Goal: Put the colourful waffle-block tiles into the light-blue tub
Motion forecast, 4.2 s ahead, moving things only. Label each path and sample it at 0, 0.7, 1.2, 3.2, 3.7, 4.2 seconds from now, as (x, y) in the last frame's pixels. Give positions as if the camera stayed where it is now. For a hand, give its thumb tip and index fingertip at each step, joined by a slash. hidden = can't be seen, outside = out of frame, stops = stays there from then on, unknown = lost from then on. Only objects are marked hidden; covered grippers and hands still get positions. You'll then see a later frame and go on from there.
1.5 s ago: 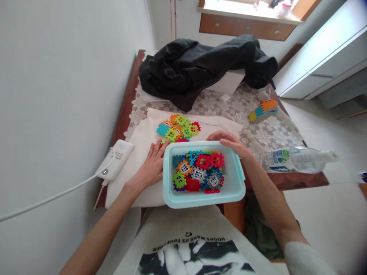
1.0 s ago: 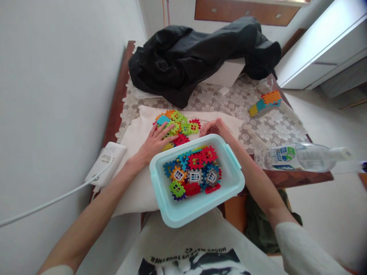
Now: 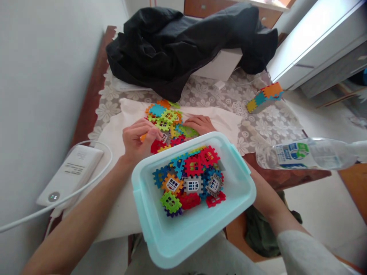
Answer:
lime-green window tiles: (189, 132) (198, 127) (201, 128) (196, 178) stops
bunch of red, green and blue tiles: hidden hidden hidden (186, 136) (190, 136) (194, 137)
left hand: (156, 129)/(160, 142) (150, 170)/(177, 149) (150, 148)/(160, 149) (153, 148)/(157, 147) (154, 151)/(158, 149) (152, 151)/(154, 150)
right hand: (184, 141)/(181, 125) (187, 132)/(188, 119) (190, 124)/(199, 130) (185, 134)/(180, 130) (187, 139)/(183, 134) (186, 142)/(188, 143)

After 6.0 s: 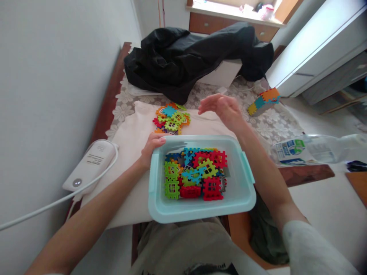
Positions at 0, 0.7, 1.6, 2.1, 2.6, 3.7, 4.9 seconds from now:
stack of lime-green tiles: (179, 119) (180, 129) (190, 128) (204, 128) (202, 127) (228, 123) (186, 182)
teal tile stacked with orange tile: (169, 112) (176, 119) (185, 123) (191, 125) stops
right hand: (221, 102)/(198, 108) (182, 135)/(175, 124) (192, 134)/(187, 122) (202, 133)/(200, 126) (203, 127)/(204, 125) (233, 120)/(235, 112) (200, 136)/(194, 129)

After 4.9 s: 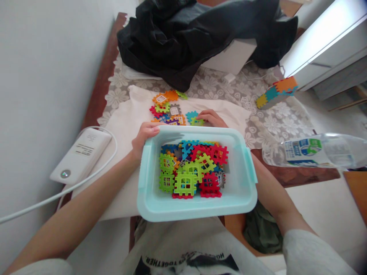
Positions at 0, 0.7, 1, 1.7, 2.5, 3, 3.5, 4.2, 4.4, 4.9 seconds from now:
stack of red and green tiles: (199, 121) (205, 121) (233, 104) (205, 173) stops
teal tile stacked with orange tile: (192, 117) (192, 117) (192, 117) (192, 117) (205, 120) (222, 115) (244, 108) (220, 176) stops
stack of yellow and purple tiles: hidden hidden hidden hidden hidden hidden hidden (175, 121) (174, 121) (186, 122)
cluster of green, red and blue tiles: hidden hidden (161, 111) (161, 111) (161, 111) (161, 111) (161, 111) (161, 110) (168, 112) (179, 111)
left hand: (157, 136)/(160, 132) (157, 136)/(162, 133) (156, 138)/(157, 134) (156, 139)/(158, 131) (157, 136)/(158, 134) (156, 137)/(159, 131) (158, 139)/(158, 132) (164, 119)/(156, 109) (163, 124)/(163, 114) (171, 131)/(172, 127)
right hand: (201, 128)/(194, 120) (200, 128)/(199, 117) (234, 107)/(236, 98) (195, 129)/(189, 123) (206, 119)/(208, 112) (210, 142)/(210, 142) (247, 103)/(242, 100) (207, 115)/(206, 121) (198, 127)/(197, 123) (196, 131)/(191, 116)

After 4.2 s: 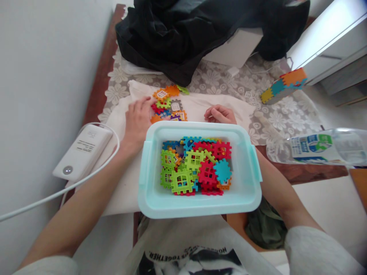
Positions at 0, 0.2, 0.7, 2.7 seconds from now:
stack of yellow and purple tiles: (177, 117) (176, 116) (188, 117) (230, 102)
cluster of green, red and blue tiles: (162, 105) (169, 108) (180, 106) (180, 110)
left hand: (166, 115)/(157, 105) (165, 121)/(164, 110) (172, 127)/(174, 123) (162, 133)/(166, 132)
right hand: (210, 110)/(208, 117) (200, 123)/(199, 119) (199, 127)/(193, 112) (235, 100)/(229, 91)

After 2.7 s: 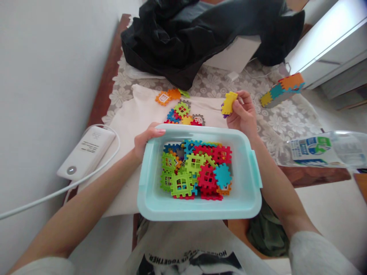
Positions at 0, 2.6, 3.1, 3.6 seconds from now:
stack of yellow and purple tiles: (229, 105) (225, 172) stops
stack of red and grey tiles: (197, 121) (241, 123) (212, 150) (212, 150)
right hand: (234, 102)/(228, 94) (239, 124)/(238, 115) (201, 129)/(193, 119) (199, 127)/(193, 120)

